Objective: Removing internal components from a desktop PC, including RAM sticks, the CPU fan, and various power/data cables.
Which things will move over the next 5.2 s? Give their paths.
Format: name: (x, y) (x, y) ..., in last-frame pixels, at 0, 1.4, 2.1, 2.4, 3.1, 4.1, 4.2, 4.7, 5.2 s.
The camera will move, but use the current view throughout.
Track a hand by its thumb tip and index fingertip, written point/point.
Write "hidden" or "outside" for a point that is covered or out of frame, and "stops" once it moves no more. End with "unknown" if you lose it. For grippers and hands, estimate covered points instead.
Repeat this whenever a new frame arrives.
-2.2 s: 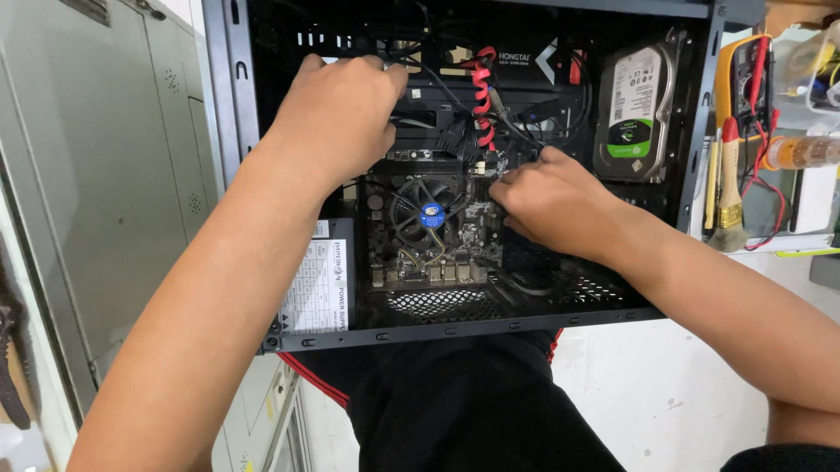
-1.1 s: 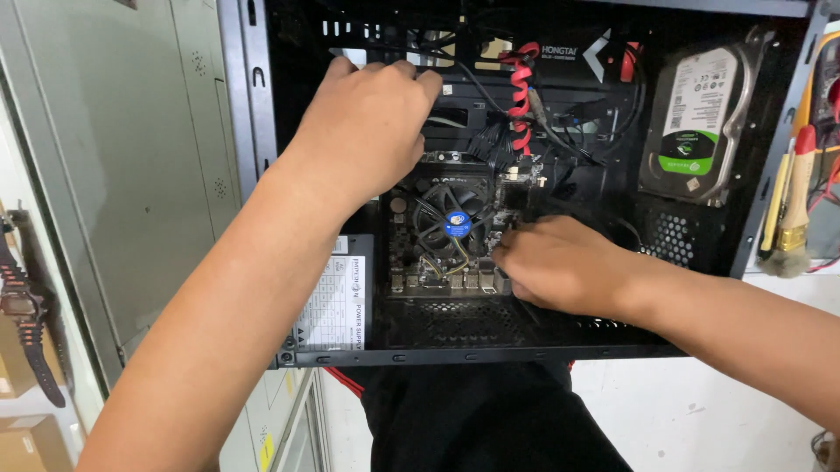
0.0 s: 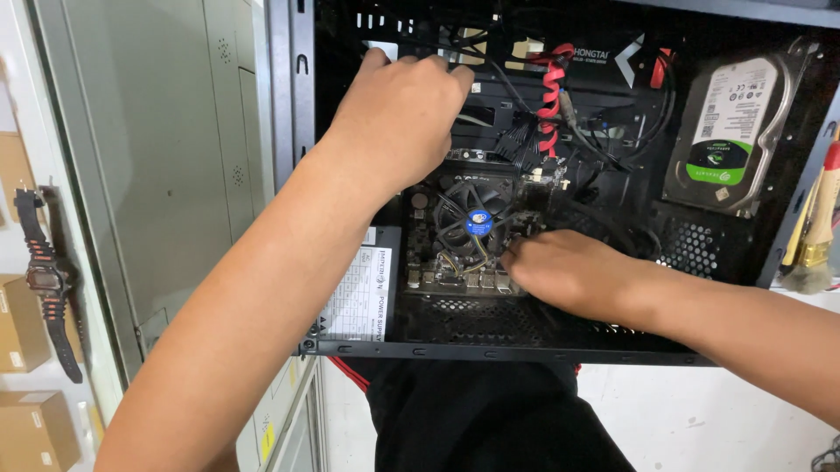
black power cable bundle: (480, 71) (471, 60) (475, 58) (473, 58) stops
right hand: (531, 274)/(528, 279) (429, 280)/(446, 278) (445, 272)/(459, 282) (490, 271)/(492, 267) (505, 252)/(522, 260) (447, 178)/(470, 175) (445, 175)/(464, 167) (466, 178)/(458, 184) (447, 190)/(459, 177)

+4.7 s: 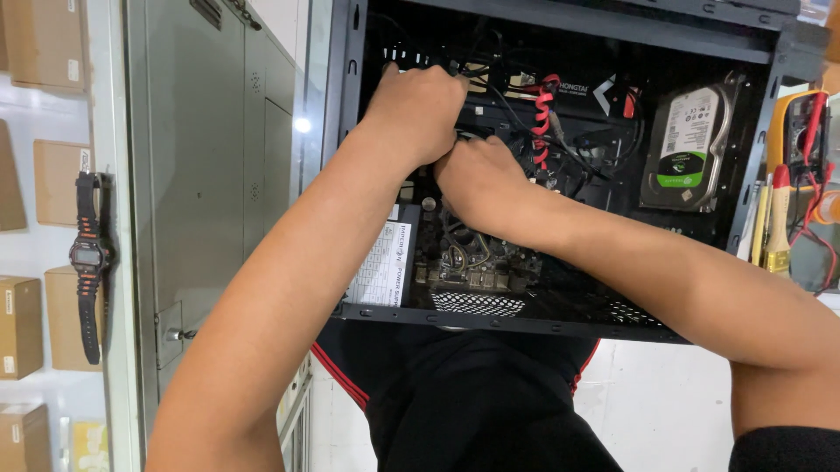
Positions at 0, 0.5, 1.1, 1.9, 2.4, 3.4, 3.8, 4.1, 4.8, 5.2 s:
right hand: (468, 187)/(461, 192) (451, 199)/(462, 188) (448, 211)/(458, 203) (441, 249)/(448, 255) (521, 216)/(521, 207) (496, 258)/(515, 260) (498, 259)/(513, 257) (506, 261)/(514, 258) (517, 201)/(523, 190) (528, 196)/(519, 193)

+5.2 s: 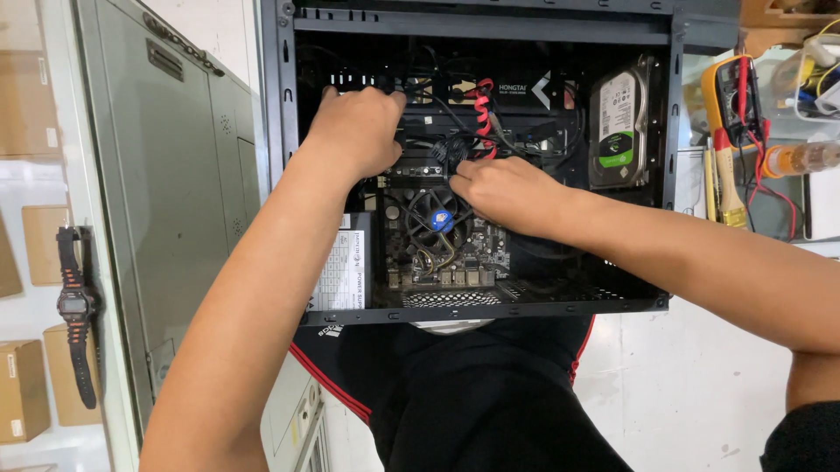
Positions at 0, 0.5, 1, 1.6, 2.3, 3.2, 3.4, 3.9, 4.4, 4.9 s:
CPU cooler fan with blue label: (437, 218) (437, 218) (437, 218) (431, 225) (437, 218) (534, 228) (563, 195) (596, 161) (591, 86) outside
left hand: (380, 142)/(388, 125) (387, 143)/(391, 122) (384, 141)/(391, 125) (379, 139)/(392, 126) (383, 138)/(393, 122) (382, 138)/(390, 122) (385, 137)/(390, 121) (397, 134)/(407, 85) (359, 307)/(349, 280) (240, 280)/(227, 262)
right hand: (482, 194)/(472, 193) (482, 185)/(479, 196) (481, 203)/(476, 192) (453, 263)/(416, 186) (459, 261)/(435, 188) (529, 248)/(555, 233) (597, 197)/(545, 176) (672, 148)/(566, 128) (575, 164)/outside outside

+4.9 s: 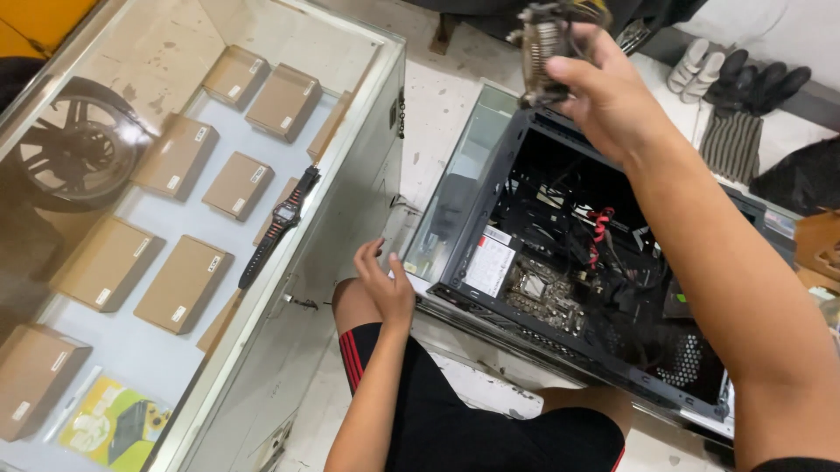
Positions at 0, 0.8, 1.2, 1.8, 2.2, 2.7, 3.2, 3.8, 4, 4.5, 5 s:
CPU cooler fan with blue label: (554, 52) (328, 69) (336, 73) (348, 81) stops
left hand: (389, 255)/(382, 240) (392, 246)/(382, 230) (393, 249)/(382, 231) (403, 236)/(394, 216) (526, 244)/(531, 220) (496, 234)/(511, 215) stops
right hand: (551, 68)/(559, 37) (327, 102)/(327, 25) (328, 85)/(339, 6) (683, 280)/(690, 246) (655, 359)/(665, 353) (666, 354)/(666, 359) (672, 342)/(677, 328) (654, 251)/(659, 222) (640, 237)/(617, 218) (596, 275)/(596, 269) (590, 274)/(592, 272)

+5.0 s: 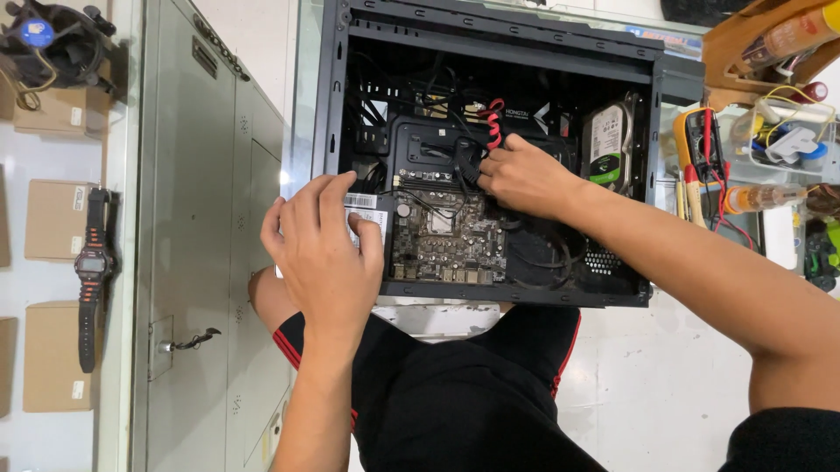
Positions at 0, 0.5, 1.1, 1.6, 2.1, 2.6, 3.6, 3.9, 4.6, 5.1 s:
cable bundle with red spiral wrap: (495, 127) (492, 119) (508, 134) (495, 162) (476, 169) (480, 169) (478, 171) (480, 166) (475, 172) (473, 165)
left hand: (347, 216)/(351, 178) (347, 222)/(351, 179) (359, 219)/(360, 178) (517, 114)/(517, 95) (473, 147)/(483, 101) (484, 114)/(482, 112) (481, 113)/(481, 113) (478, 111)/(471, 114) (477, 112)/(487, 108) (480, 104)/(491, 106)
right hand: (497, 186)/(498, 184) (500, 173)/(500, 171) (529, 149)/(522, 143) (538, 146)/(523, 148) (545, 143)/(545, 121) (524, 130)/(530, 118) (535, 120)/(534, 117) (533, 115)/(533, 114) (540, 122)/(536, 112) (516, 136)/(527, 106)

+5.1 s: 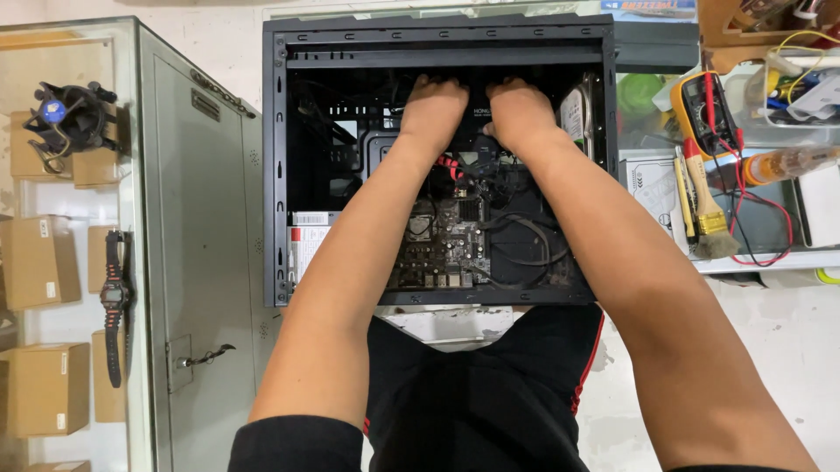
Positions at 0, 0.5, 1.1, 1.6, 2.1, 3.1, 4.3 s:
cable bundle with red spiral wrap: (449, 167) (450, 163) (451, 159) (437, 147) (434, 148) (414, 157) (394, 134)
left hand: (445, 105)/(458, 105) (442, 108)/(457, 106) (453, 115)/(457, 100) (422, 102)/(405, 106) (391, 154)/(379, 135) (406, 153)/(399, 111) (392, 66)/(377, 87)
right hand: (486, 131)/(495, 100) (488, 126)/(494, 95) (489, 128)/(496, 98) (478, 123)/(482, 106) (451, 175)/(459, 152) (460, 111)/(438, 96) (444, 125)/(433, 121)

